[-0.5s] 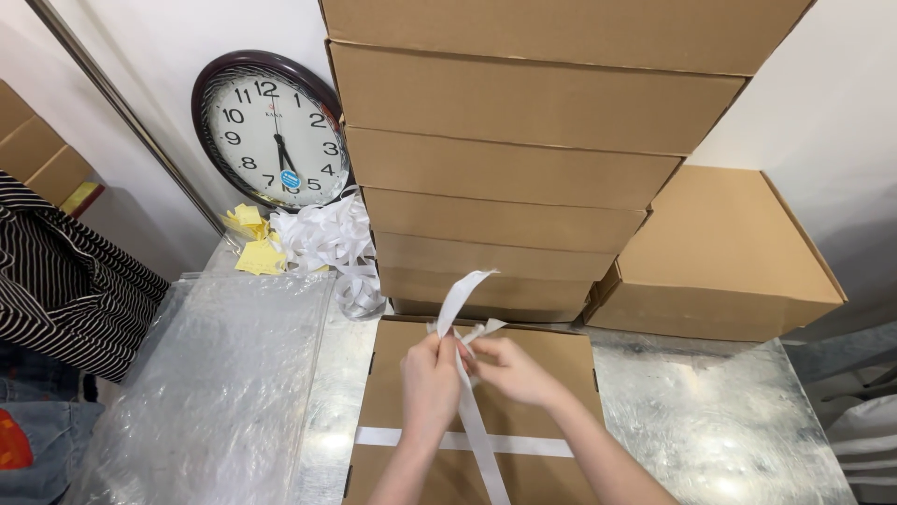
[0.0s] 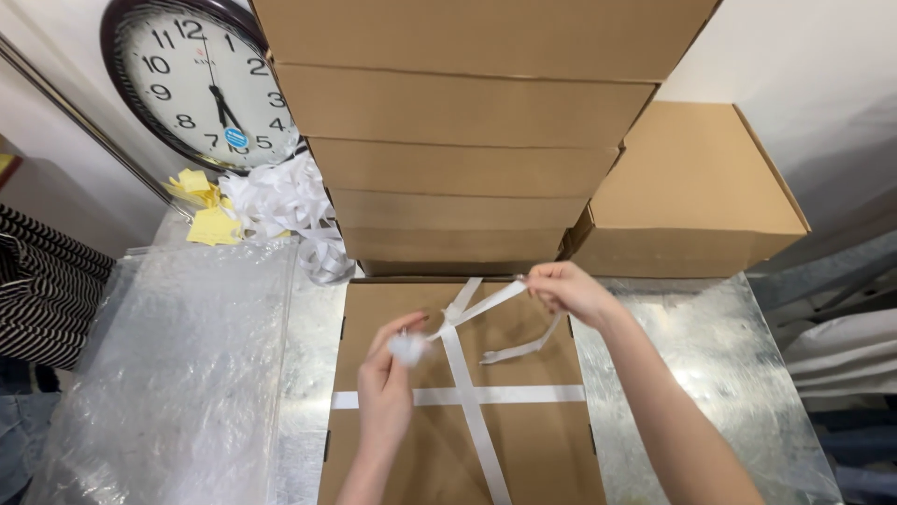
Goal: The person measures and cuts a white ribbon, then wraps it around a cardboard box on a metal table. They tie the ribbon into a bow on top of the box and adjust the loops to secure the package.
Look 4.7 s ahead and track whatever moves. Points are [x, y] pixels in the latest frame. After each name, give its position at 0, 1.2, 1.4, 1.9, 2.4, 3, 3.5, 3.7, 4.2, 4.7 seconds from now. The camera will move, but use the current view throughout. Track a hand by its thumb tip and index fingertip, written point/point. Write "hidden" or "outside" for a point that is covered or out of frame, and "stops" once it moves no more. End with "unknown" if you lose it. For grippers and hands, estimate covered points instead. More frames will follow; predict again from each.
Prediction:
white satin ribbon: [455, 344] [465, 411] [456, 413] [450, 415] [441, 407] [437, 399] [436, 393] [437, 390] [442, 382] [447, 381]
left hand: [414, 343]/[436, 337] [451, 438]/[436, 465] [453, 435]/[435, 465] [442, 431]/[440, 467] [430, 427]/[430, 464] [420, 417]/[419, 457] [418, 409]/[418, 451] [417, 404]/[419, 443] [424, 400]/[424, 442] [431, 408]/[433, 449]
right hand: [521, 282]/[539, 296] [535, 250]/[544, 264] [538, 256]/[540, 263] [448, 386]/[429, 362] [444, 354]/[433, 327] [443, 315]/[449, 282] [442, 308]/[449, 276] [444, 306]/[451, 274] [449, 290]/[455, 264] [450, 289]/[461, 263]

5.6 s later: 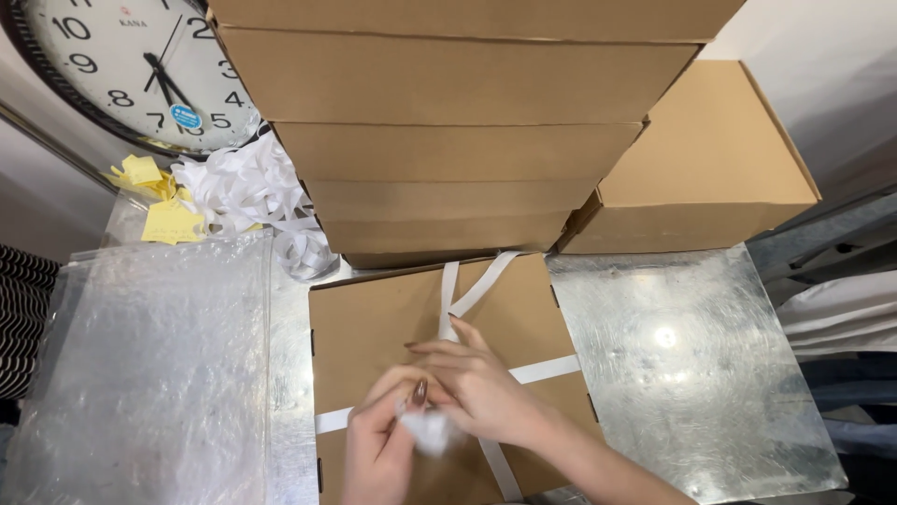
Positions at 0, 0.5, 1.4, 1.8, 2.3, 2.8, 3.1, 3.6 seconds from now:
white satin ribbon: [451, 386] [456, 363] [466, 374] [476, 367] [475, 363] [471, 361] [462, 364] [462, 364]
left hand: [422, 391]/[447, 413] [376, 409]/[332, 362] [379, 402]/[337, 360] [392, 381]/[354, 342] [468, 370]/[448, 401] [452, 375]/[453, 392] [353, 403]/[324, 398] [335, 398]/[344, 411]
right hand: [425, 388]/[421, 397] [428, 388]/[455, 408] [419, 432]/[454, 453] [429, 431]/[422, 439] [427, 454]/[432, 455] [568, 374]/[565, 338] [569, 365]/[595, 337] [562, 370]/[567, 363]

